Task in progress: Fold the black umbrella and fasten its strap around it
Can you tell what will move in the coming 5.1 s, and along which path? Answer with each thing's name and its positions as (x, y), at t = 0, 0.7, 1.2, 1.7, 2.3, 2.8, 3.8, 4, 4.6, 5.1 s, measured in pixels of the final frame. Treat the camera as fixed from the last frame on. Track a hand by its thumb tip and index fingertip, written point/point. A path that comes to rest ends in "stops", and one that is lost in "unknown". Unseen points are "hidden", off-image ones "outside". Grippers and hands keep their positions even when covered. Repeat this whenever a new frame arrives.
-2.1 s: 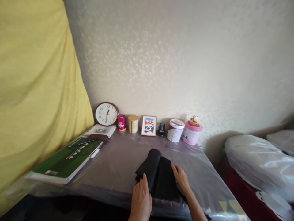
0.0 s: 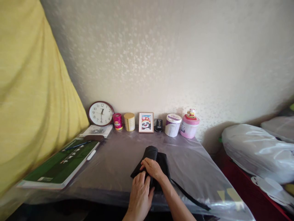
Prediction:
left hand: (149, 185)/(151, 176) (145, 189)/(148, 171) (145, 188)/(145, 170) (146, 187)/(145, 170) (142, 193)/(144, 169) (142, 191)/(142, 168) (142, 197)/(144, 173) (142, 195)/(142, 175) (140, 193)/(142, 174) (141, 193)/(140, 173)
right hand: (143, 160)/(141, 166) (146, 161)/(142, 162) (151, 147)/(149, 146) (170, 162)/(168, 164) (166, 159)/(163, 165) (167, 161)/(167, 166) (148, 151)/(150, 150) (146, 153)/(147, 151) (142, 166)/(138, 165) (147, 156)/(143, 154)

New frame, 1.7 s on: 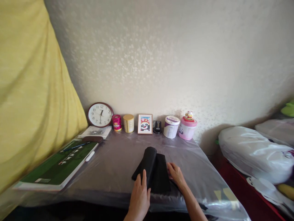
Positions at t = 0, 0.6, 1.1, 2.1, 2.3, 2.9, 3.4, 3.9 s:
left hand: (145, 187)/(144, 170) (141, 193)/(143, 170) (141, 191)/(141, 169) (141, 197)/(143, 174) (141, 196)/(141, 176) (139, 194)/(141, 175) stops
right hand: (168, 163)/(166, 165) (165, 160)/(162, 166) (165, 162)/(165, 167) (147, 152)/(149, 152) (145, 154)/(146, 153) (141, 166)/(138, 166) (146, 157)/(142, 155) (157, 148)/(156, 147)

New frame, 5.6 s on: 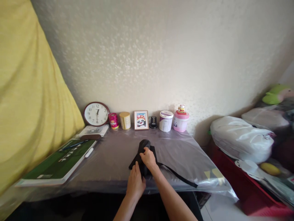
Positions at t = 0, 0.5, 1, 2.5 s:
left hand: (140, 177)/(136, 163) (140, 177)/(139, 159) (140, 177)/(139, 160) (142, 190)/(141, 168)

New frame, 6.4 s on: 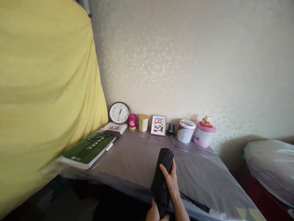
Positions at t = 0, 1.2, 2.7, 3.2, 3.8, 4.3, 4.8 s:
left hand: (168, 216)/(159, 196) (168, 218)/(160, 190) outside/(161, 191) outside/(154, 184) outside/(165, 201) outside/(151, 182) (162, 201)/(149, 180)
right hand: (162, 165)/(173, 159) (169, 166)/(168, 163) (168, 169)/(167, 165) (165, 170)/(166, 166) (163, 170)/(162, 166) (163, 171)/(162, 169) (161, 172)/(161, 168)

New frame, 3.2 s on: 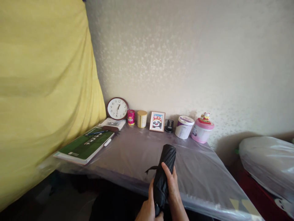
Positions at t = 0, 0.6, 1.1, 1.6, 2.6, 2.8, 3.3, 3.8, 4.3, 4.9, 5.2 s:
black folding umbrella: (164, 176) (161, 176) (162, 176) (160, 174) (157, 167) (156, 165) (153, 165) stops
left hand: (162, 213)/(153, 179) (166, 216)/(163, 195) (157, 215)/(150, 176) (160, 194)/(147, 174) (153, 183)/(151, 164) (150, 180)/(151, 161) (148, 179)/(150, 163) stops
right hand: (164, 165)/(164, 161) (162, 165)/(161, 161) (162, 166)/(161, 164) (160, 167)/(160, 163) (157, 163)/(158, 161) (157, 162)/(159, 161) (155, 162)/(154, 159) (156, 166)/(152, 159) (155, 164)/(153, 163) stops

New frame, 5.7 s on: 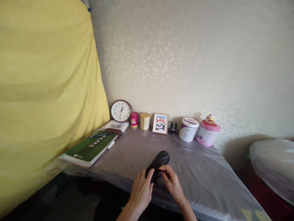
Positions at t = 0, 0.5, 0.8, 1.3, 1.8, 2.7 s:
right hand: (162, 172)/(160, 170) (167, 183)/(164, 182) (164, 178)/(161, 177) (158, 168)/(155, 168) (156, 166)/(153, 167) (156, 167)/(154, 167)

